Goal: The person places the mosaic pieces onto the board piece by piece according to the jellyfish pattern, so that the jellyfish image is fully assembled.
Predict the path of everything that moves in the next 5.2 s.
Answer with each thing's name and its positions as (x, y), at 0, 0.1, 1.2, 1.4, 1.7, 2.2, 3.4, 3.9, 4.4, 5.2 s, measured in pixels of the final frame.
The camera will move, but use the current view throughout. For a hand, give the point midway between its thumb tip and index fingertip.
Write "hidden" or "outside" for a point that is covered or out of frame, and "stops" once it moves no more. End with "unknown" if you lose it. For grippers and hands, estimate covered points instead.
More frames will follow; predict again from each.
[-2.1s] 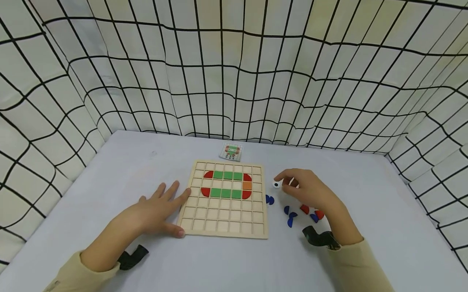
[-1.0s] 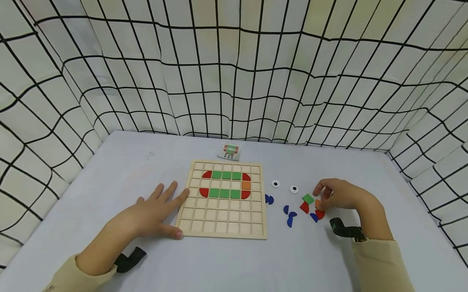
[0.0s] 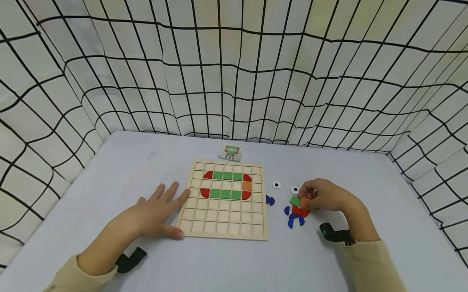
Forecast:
orange square tile: (305, 203) (304, 203) (285, 193) (275, 191) (252, 187) (220, 186) (204, 183) stops
right hand: (292, 202) (291, 202) (273, 191) (264, 189) (243, 185) (209, 184) (196, 182) (214, 175) (253, 171) (280, 184)

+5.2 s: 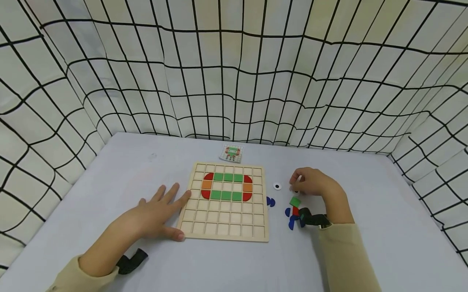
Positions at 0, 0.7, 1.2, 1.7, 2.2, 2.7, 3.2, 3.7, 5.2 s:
round white eye piece: (295, 191) (292, 185) (277, 179) (251, 186) (248, 187) (239, 188) stops
right hand: (281, 185) (282, 186) (267, 178) (243, 184) (245, 187) (237, 189) (234, 191) (240, 185) (266, 185)

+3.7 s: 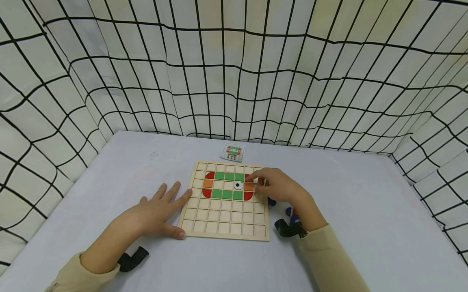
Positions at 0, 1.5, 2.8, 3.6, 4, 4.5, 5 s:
round white eye piece: hidden (278, 185) (262, 185) (242, 194) (232, 193) (224, 191) (219, 186)
right hand: (241, 184) (267, 184) (251, 183) (237, 191) (233, 196) (227, 198) (221, 196)

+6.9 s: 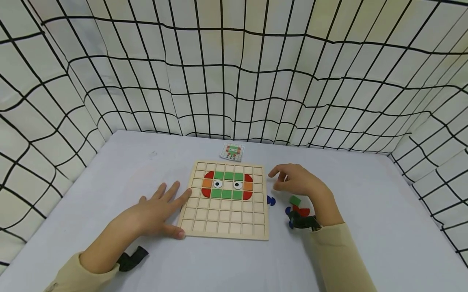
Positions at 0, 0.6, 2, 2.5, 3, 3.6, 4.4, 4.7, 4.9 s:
green square tile: (295, 200) (295, 202) (273, 179) (258, 186) (240, 193) (227, 201) (224, 205) stops
right hand: (262, 182) (282, 193) (259, 183) (247, 186) (233, 192) (221, 198) (217, 206) (216, 209) (222, 202)

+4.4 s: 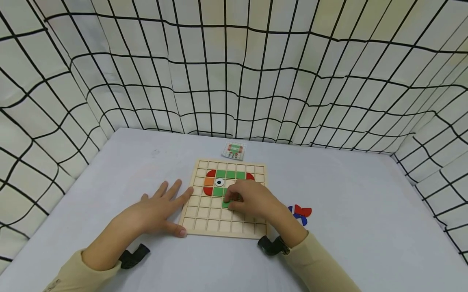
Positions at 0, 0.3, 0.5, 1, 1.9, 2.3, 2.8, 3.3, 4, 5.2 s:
red quarter-circle tile: (306, 212) (306, 212) (306, 212) (307, 212) (307, 211) (309, 211) (297, 197) (271, 180) (246, 190) (238, 204)
right hand: (218, 205) (218, 208) (224, 201) (260, 194) (293, 211) (297, 212) (286, 198) (256, 183) (234, 190) (231, 207)

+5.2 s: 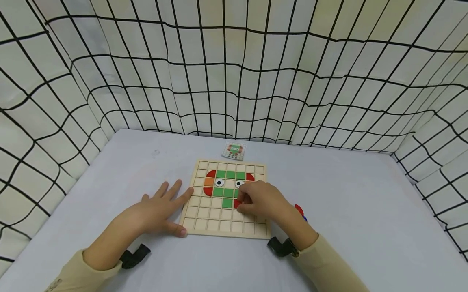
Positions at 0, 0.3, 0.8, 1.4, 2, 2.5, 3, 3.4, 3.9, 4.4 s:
red quarter-circle tile: (299, 209) (299, 209) (299, 209) (295, 202) (292, 195) (280, 191) (265, 190) (249, 188) (235, 193) (217, 201)
right hand: (230, 207) (225, 208) (248, 190) (284, 204) (283, 195) (272, 194) (257, 191) (238, 190) (226, 190) (210, 198)

